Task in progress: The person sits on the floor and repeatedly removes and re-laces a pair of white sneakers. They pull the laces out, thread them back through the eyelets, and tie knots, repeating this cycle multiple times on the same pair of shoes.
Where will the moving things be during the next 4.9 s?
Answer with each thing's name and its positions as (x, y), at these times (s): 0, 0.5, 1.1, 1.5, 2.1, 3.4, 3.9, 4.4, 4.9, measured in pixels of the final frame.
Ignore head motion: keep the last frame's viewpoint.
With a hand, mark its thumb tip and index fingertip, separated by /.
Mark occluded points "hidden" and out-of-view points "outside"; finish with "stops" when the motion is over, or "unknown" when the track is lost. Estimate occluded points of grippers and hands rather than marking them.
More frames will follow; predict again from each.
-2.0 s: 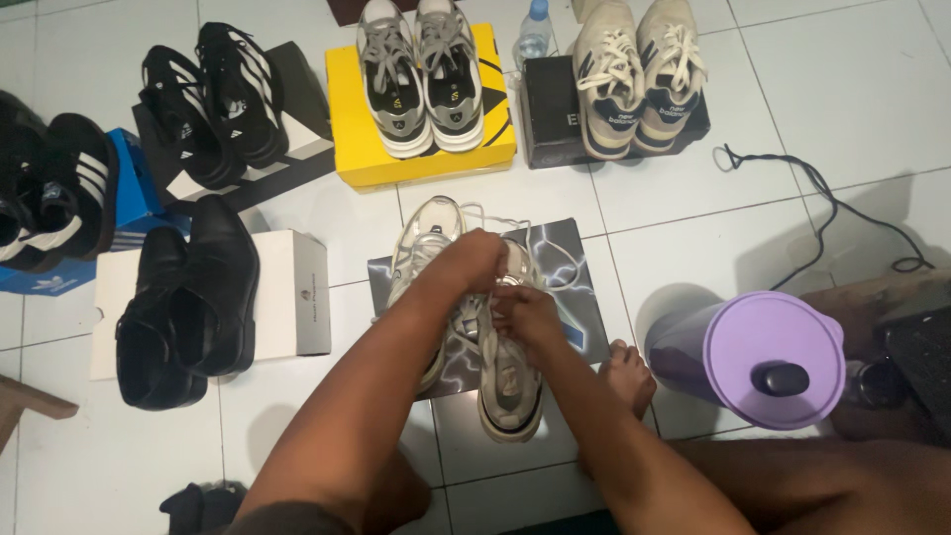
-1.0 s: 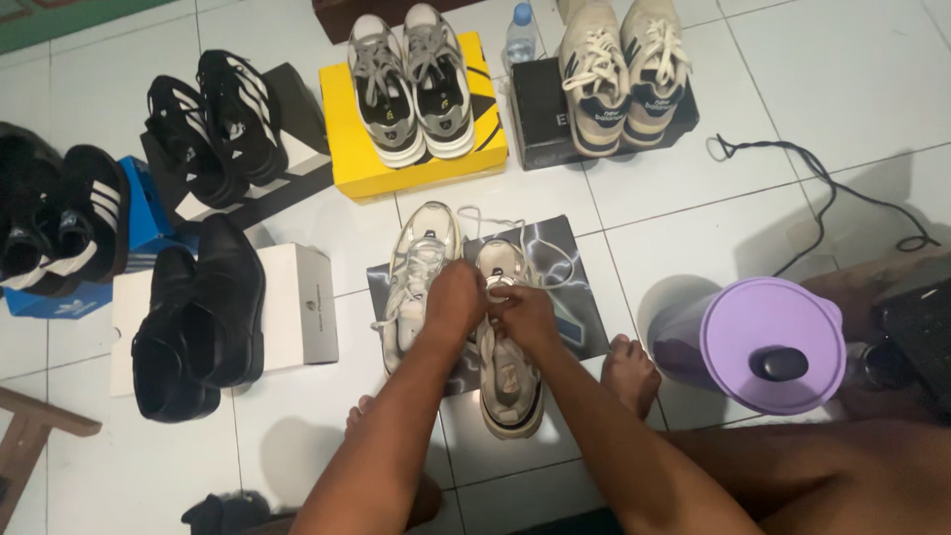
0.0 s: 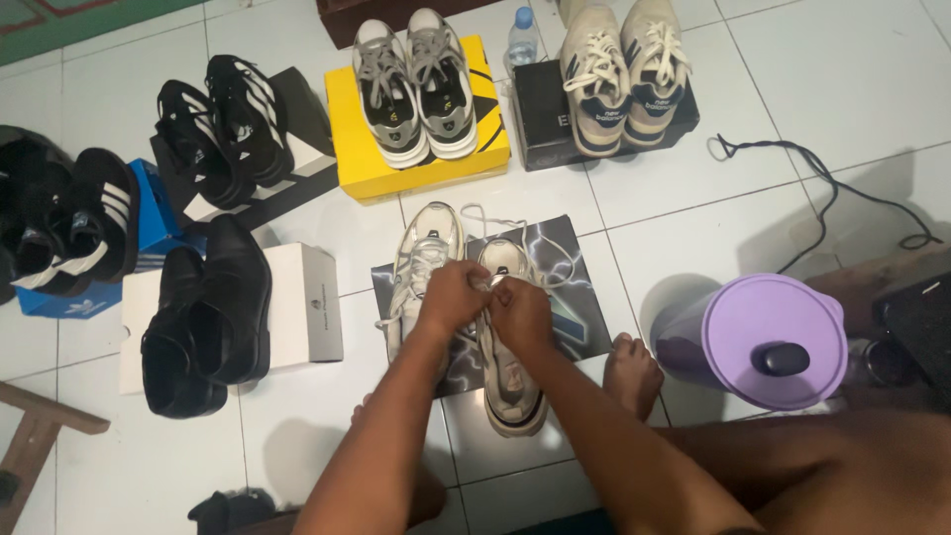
white sneaker: (510, 345) (504, 362) (515, 354) (502, 366) (522, 359) (515, 342) (504, 350) (471, 424) (471, 424)
white shoelace: (496, 279) (522, 315) (511, 314) (519, 350) (529, 363) (523, 328) (544, 359) (585, 270) (432, 282)
left hand: (488, 294)/(484, 275) (482, 313)/(478, 293) (507, 260)/(497, 235) (469, 337)/(444, 280) (493, 344)/(452, 295) (495, 331)/(483, 313) (499, 341)/(483, 291) (564, 314)/(556, 309) (431, 241)/(469, 196)
right hand: (491, 296)/(501, 299) (561, 372)/(565, 371) (612, 367)/(595, 372) (579, 400)/(588, 374) (550, 395)/(557, 403) (514, 368)/(527, 356) (580, 374)/(585, 399) (647, 259)/(664, 321) (665, 193)/(632, 89)

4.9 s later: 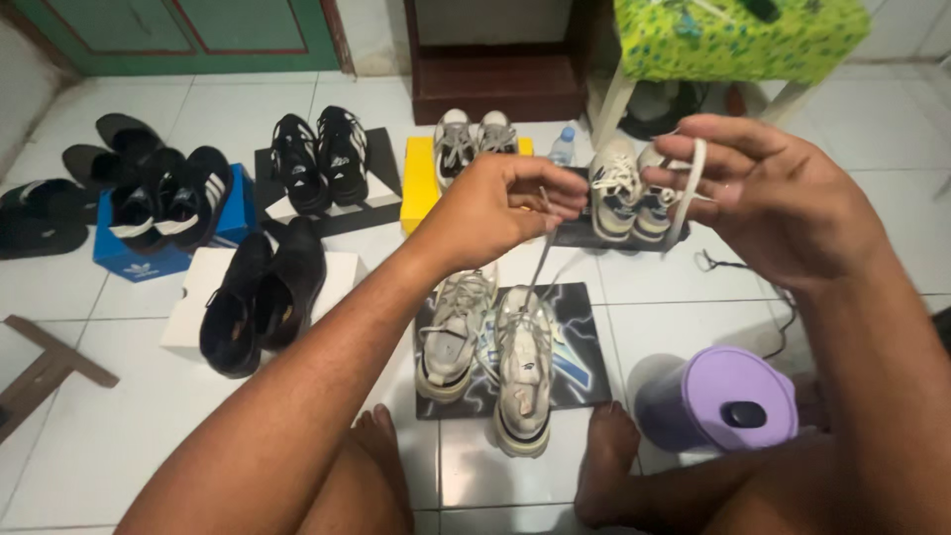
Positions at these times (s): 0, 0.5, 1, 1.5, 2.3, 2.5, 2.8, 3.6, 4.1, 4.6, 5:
white shoelace: (547, 238) (540, 226) (526, 214) (540, 218) (590, 253) (595, 251) (642, 251) (564, 324) (541, 334) (544, 323) (535, 313)
left hand: (547, 217)/(580, 192) (557, 202)/(568, 160) (534, 194)/(539, 161) (544, 197)/(557, 164) (545, 285)/(538, 278) (530, 344)/(516, 326) (523, 333)/(515, 320) (519, 320)/(517, 319) (523, 313)/(516, 316) (542, 320)/(546, 320) (530, 297)/(520, 286)
right hand: (711, 188)/(698, 139) (581, 233)/(582, 263) (606, 220)/(576, 212) (577, 243)/(564, 264) (628, 183)/(614, 189) (636, 189)/(619, 196) (692, 200)/(670, 208) (568, 317)/(564, 326) (540, 347)/(545, 357) stops

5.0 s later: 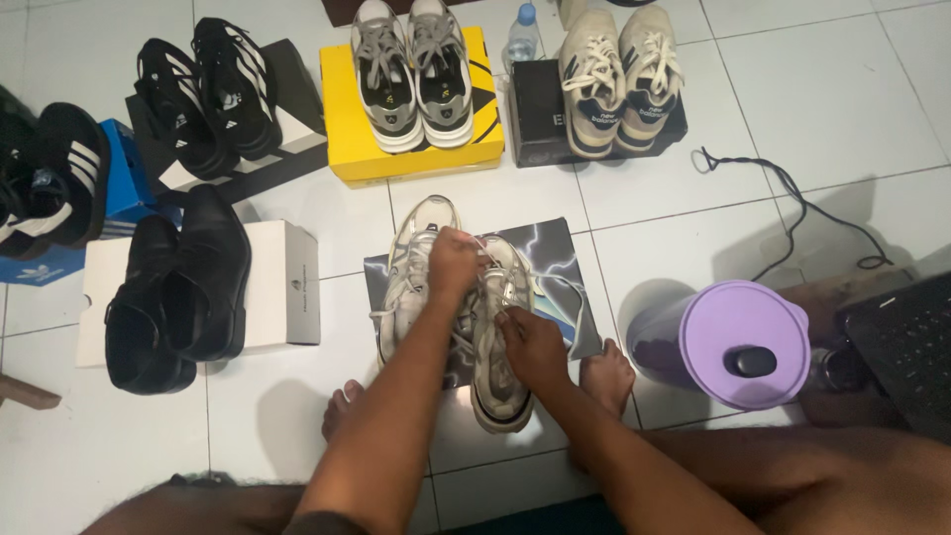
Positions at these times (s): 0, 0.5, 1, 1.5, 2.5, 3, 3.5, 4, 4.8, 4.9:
white sneaker: (502, 336) (494, 342) (497, 344) (495, 333) (477, 377) (489, 350) (503, 342) (510, 341) stops
white shoelace: (493, 270) (588, 247) (680, 256) (608, 256) (490, 326) (465, 272) (480, 283) (481, 286) (483, 294) (484, 295)
left hand: (487, 251)/(475, 239) (480, 292)/(476, 244) (480, 294)/(480, 261) (484, 266)/(481, 272) (207, 40)/(196, 27) (493, 317)/(471, 294) (467, 305)/(471, 288) (474, 307)/(473, 290) (482, 312)/(477, 296) (485, 314)/(478, 298)
right hand: (502, 316)/(504, 317) (653, 202)/(629, 210) (796, 160)/(741, 170) (921, 135)/(794, 140) outside (543, 254)/(521, 250) (501, 294)/(498, 297) (490, 292)/(488, 293) (491, 303)/(489, 304) (492, 300)/(489, 298)

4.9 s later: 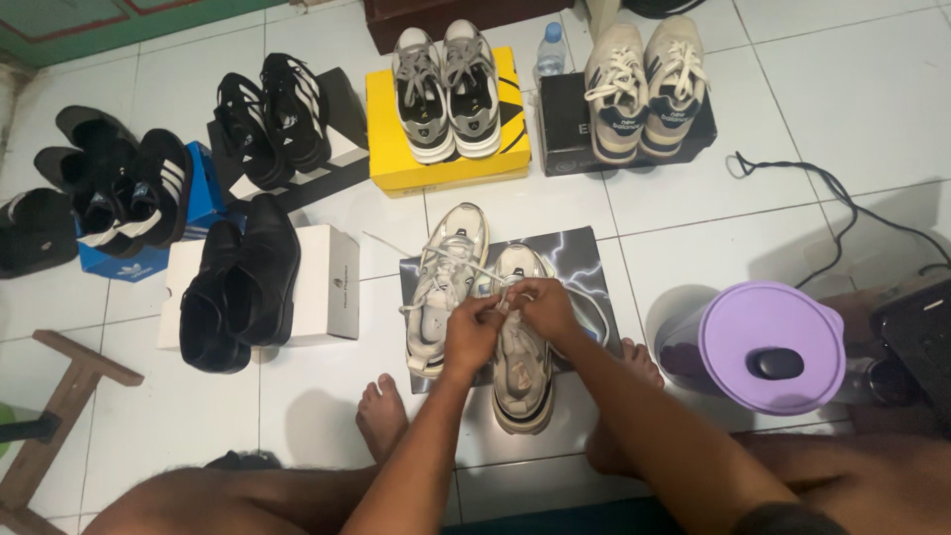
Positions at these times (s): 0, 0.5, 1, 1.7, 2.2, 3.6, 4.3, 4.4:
white sneaker: (522, 340) (512, 340) (502, 341) (490, 340) (485, 338) (520, 345) stops
white shoelace: (504, 293) (503, 289) (500, 289) (498, 288) (500, 284) (316, 341) (495, 288) (486, 294)
left hand: (503, 310)/(498, 295) (510, 315)/(498, 293) (492, 306)/(490, 295) (498, 308)/(487, 292) (490, 301)/(488, 293) (54, 451)/(42, 443) (491, 332)/(484, 328) (479, 344)/(474, 339)
right hand: (512, 298)/(510, 297) (512, 298)/(506, 292) (517, 295)/(509, 288) (512, 296)/(516, 286) (512, 292)/(512, 269) (549, 339)/(573, 295) (550, 319)/(555, 307) (546, 318)/(551, 304)

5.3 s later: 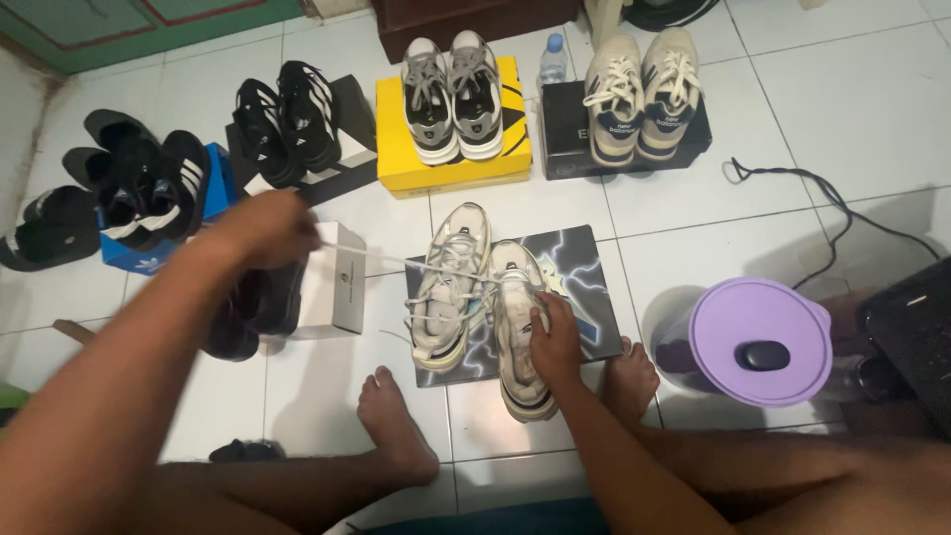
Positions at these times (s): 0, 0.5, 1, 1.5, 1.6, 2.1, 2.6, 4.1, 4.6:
white shoelace: (416, 265) (333, 288) (503, 283) (510, 281) (514, 296) (534, 292) (533, 294) (525, 287) (522, 282)
left hand: (314, 246)/(312, 241) (112, 242)/(114, 225) (340, 242)/(355, 224) (459, 186)/(474, 177) (403, 174)/(417, 158) (523, 291)/(523, 296) (517, 287)/(519, 291) (524, 295)/(522, 292) (522, 294)/(516, 288)

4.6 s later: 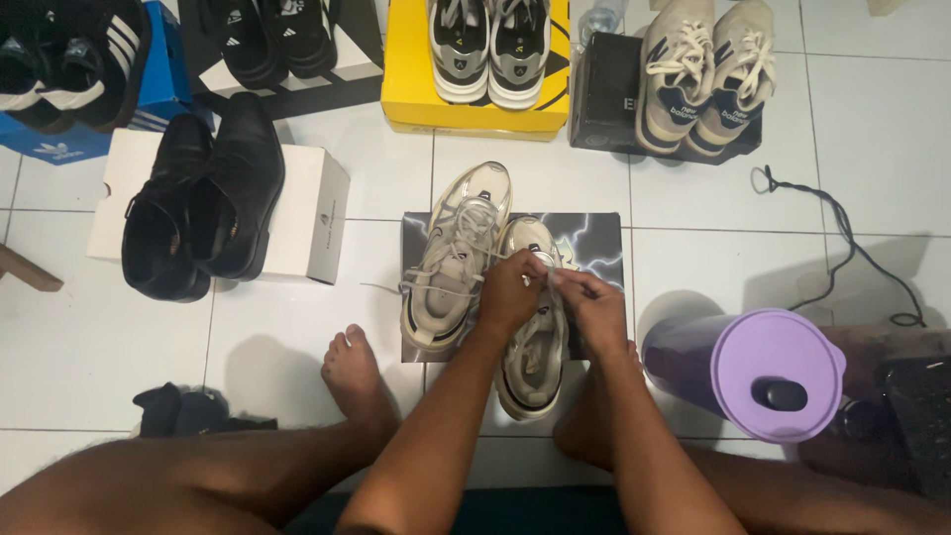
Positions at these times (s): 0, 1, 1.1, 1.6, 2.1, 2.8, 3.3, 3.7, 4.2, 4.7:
white sneaker: (532, 321) (528, 322) (529, 322) (530, 325) (536, 325) (548, 329) stops
white shoelace: (547, 269) (548, 273) (551, 273) (547, 278) (551, 276) (554, 284) stops

